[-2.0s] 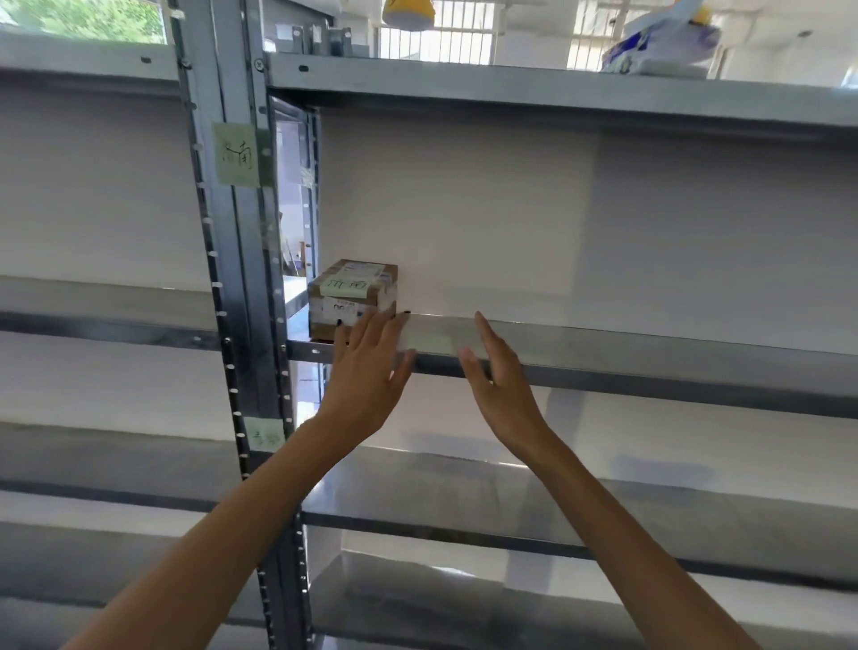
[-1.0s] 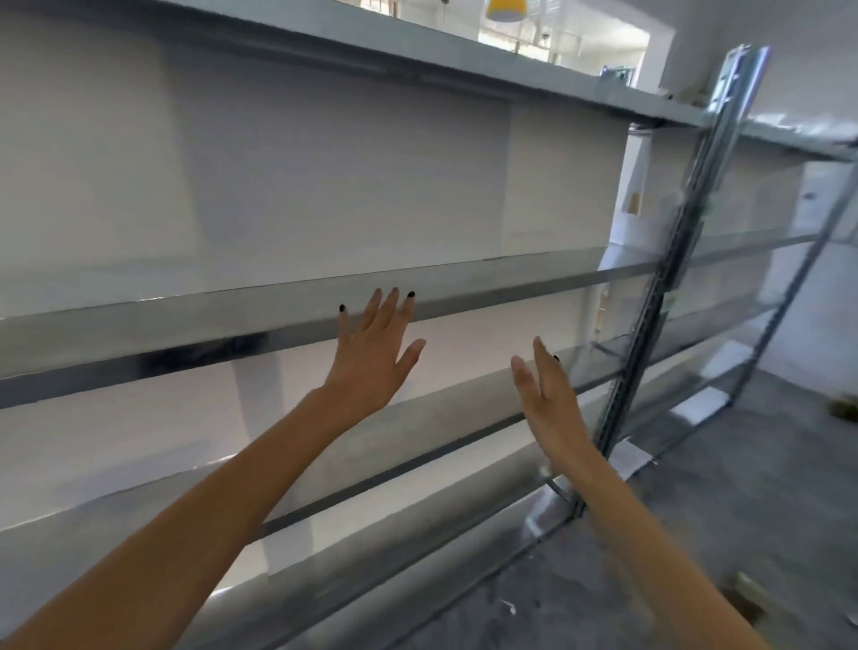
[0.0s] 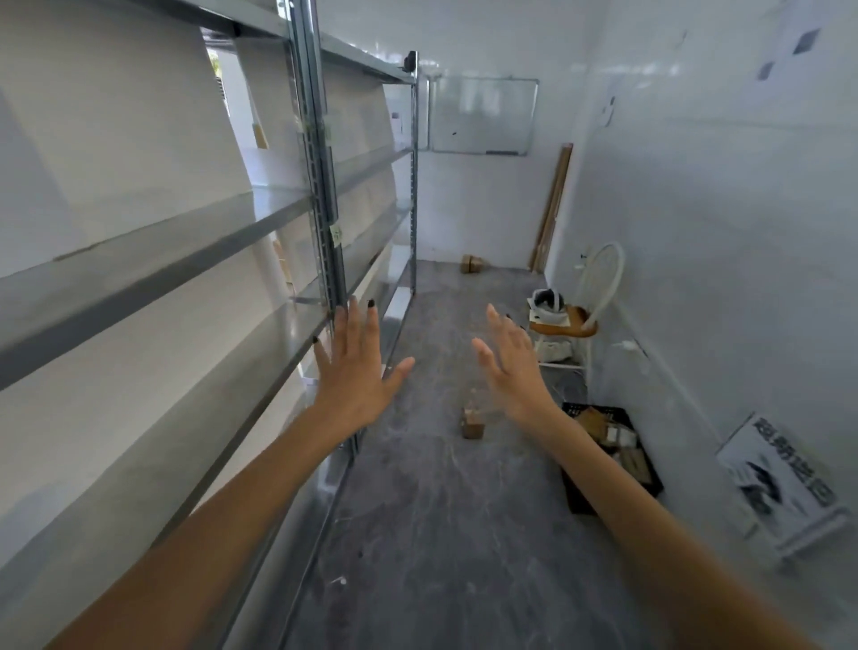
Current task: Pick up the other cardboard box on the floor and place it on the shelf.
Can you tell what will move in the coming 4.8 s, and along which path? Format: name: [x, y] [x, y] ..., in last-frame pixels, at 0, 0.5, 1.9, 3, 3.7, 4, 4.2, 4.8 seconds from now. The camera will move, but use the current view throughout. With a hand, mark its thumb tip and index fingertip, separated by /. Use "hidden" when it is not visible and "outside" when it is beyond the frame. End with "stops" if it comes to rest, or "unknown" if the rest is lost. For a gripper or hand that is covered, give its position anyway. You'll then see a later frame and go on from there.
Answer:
left hand: [408, 357]/[369, 304] [504, 328]/[477, 288] [507, 267]/[492, 257] [470, 266]/[468, 277] [466, 306]/[468, 318] [468, 344]/[470, 351] [466, 370]/[469, 376] [469, 408]/[468, 410]
right hand: [475, 339]/[491, 305] [570, 319]/[580, 298] [536, 263]/[542, 260] [510, 270]/[509, 282] [493, 309]/[492, 322] [497, 341]/[496, 351] [494, 372]/[493, 379] [479, 407]/[474, 408]

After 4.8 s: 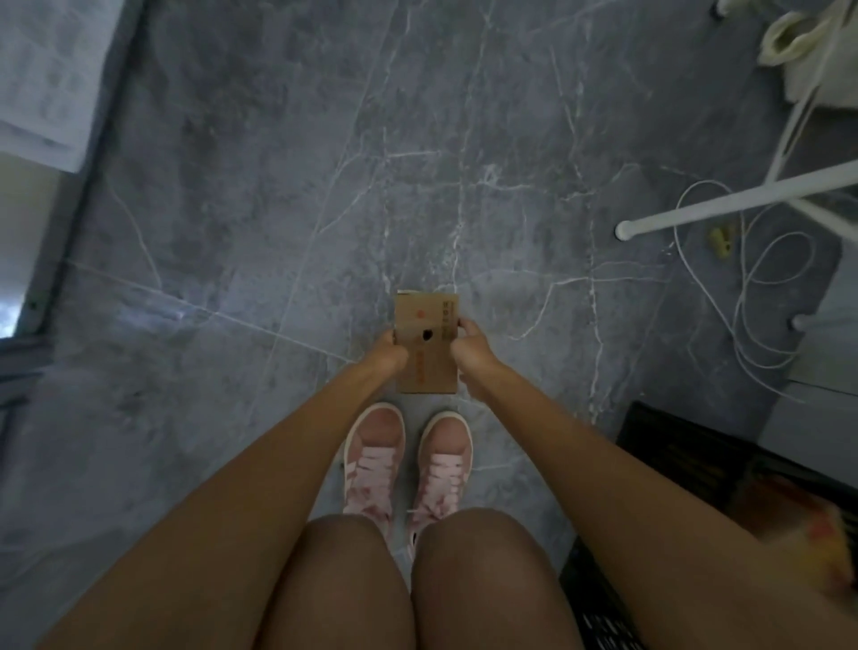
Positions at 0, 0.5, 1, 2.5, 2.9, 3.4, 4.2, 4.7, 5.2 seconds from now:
small brown cardboard box with green 泰安 note: [426, 342] [490, 217] hidden hidden hidden hidden hidden hidden hidden
left hand: [414, 352]/[417, 335] [410, 213]/[415, 159] unknown
right hand: [454, 350]/[445, 323] [647, 222]/[597, 114] unknown

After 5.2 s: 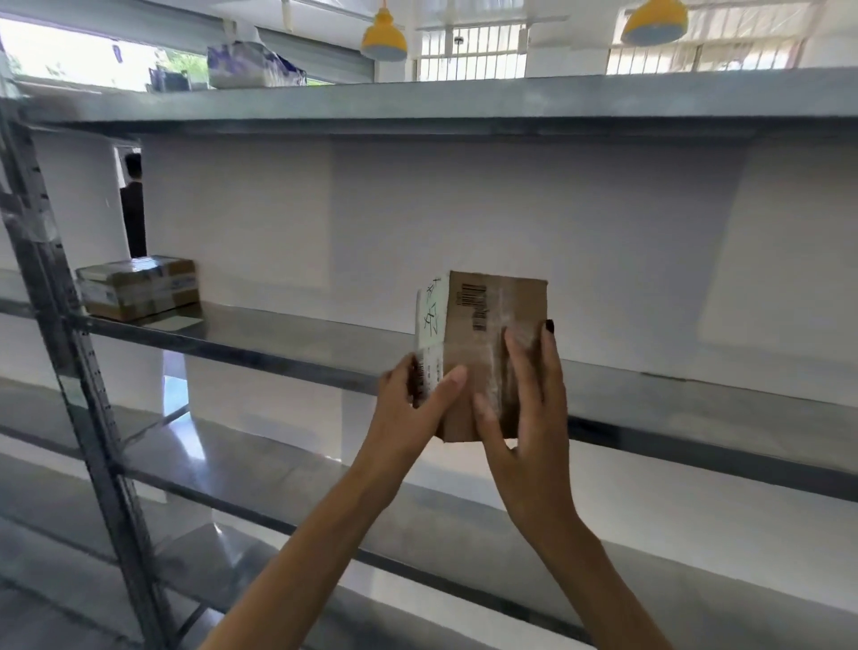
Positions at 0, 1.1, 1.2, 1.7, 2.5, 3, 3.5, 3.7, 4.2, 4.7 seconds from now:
small brown cardboard box with green 泰安 note: [480, 354] [529, 311] [531, 318] [536, 298] [537, 304] [563, 332] [553, 320] [572, 330] [564, 332] [564, 320]
left hand: [471, 365]/[437, 344] [482, 306]/[493, 304] [470, 307]/[479, 286] [532, 311]/[531, 294] [519, 295]/[518, 288] [532, 307]/[538, 310] [574, 332]/[515, 274] [570, 318]/[545, 266] [554, 314]/[538, 272] [553, 323]/[501, 253]
right hand: [477, 390]/[516, 334] [577, 333]/[576, 312] [584, 336]/[563, 322] [608, 310]/[584, 286] [570, 347]/[597, 302] [581, 346]/[615, 313] [589, 337]/[615, 299] [585, 352]/[597, 324] [567, 354]/[583, 325] [585, 355]/[589, 338]

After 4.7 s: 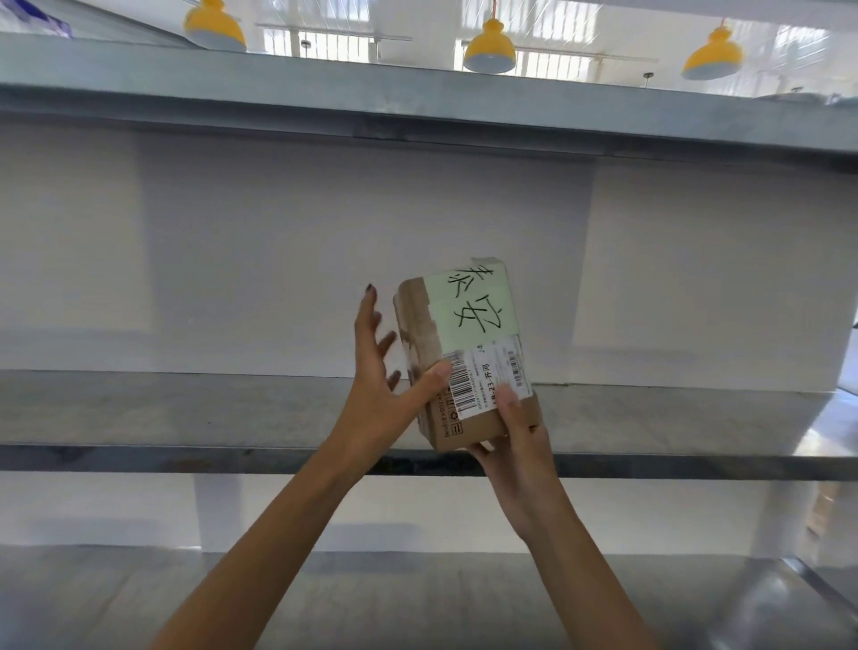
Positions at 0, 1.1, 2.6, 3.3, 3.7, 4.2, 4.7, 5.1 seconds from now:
small brown cardboard box with green 泰安 note: [466, 355] [504, 334] outside outside outside outside outside outside
left hand: [458, 366]/[384, 280] [428, 367]/[432, 334] outside outside outside outside outside outside
right hand: [494, 394]/[491, 368] [566, 331]/[549, 316] outside outside outside outside outside outside

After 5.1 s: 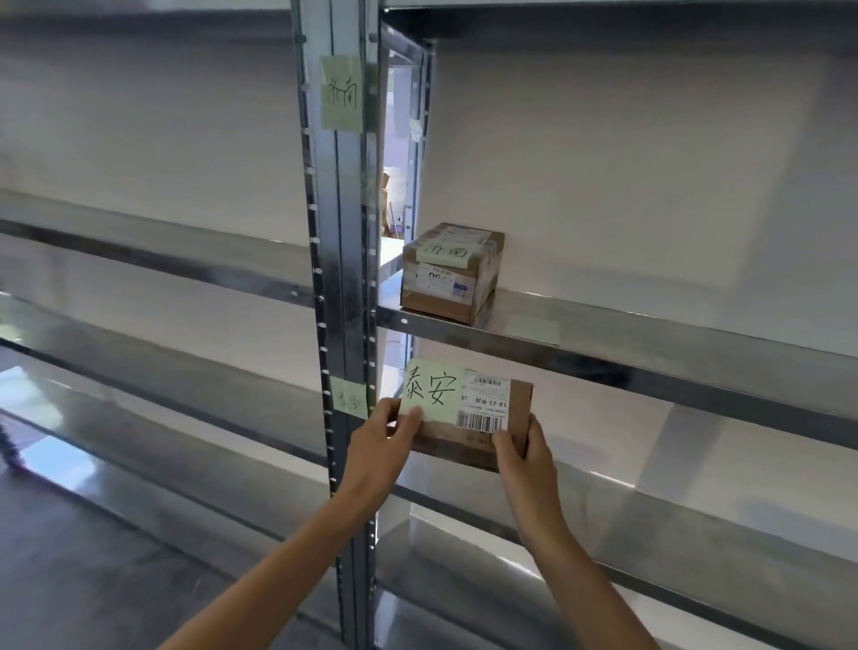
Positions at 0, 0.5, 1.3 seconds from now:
small brown cardboard box with green 泰安 note: [464, 415] [437, 433] [426, 439]
left hand: [416, 406]/[414, 403] [411, 428]/[406, 420] [402, 429]/[398, 430]
right hand: [494, 423]/[504, 400] [469, 432]/[463, 437] [451, 453]/[451, 440]

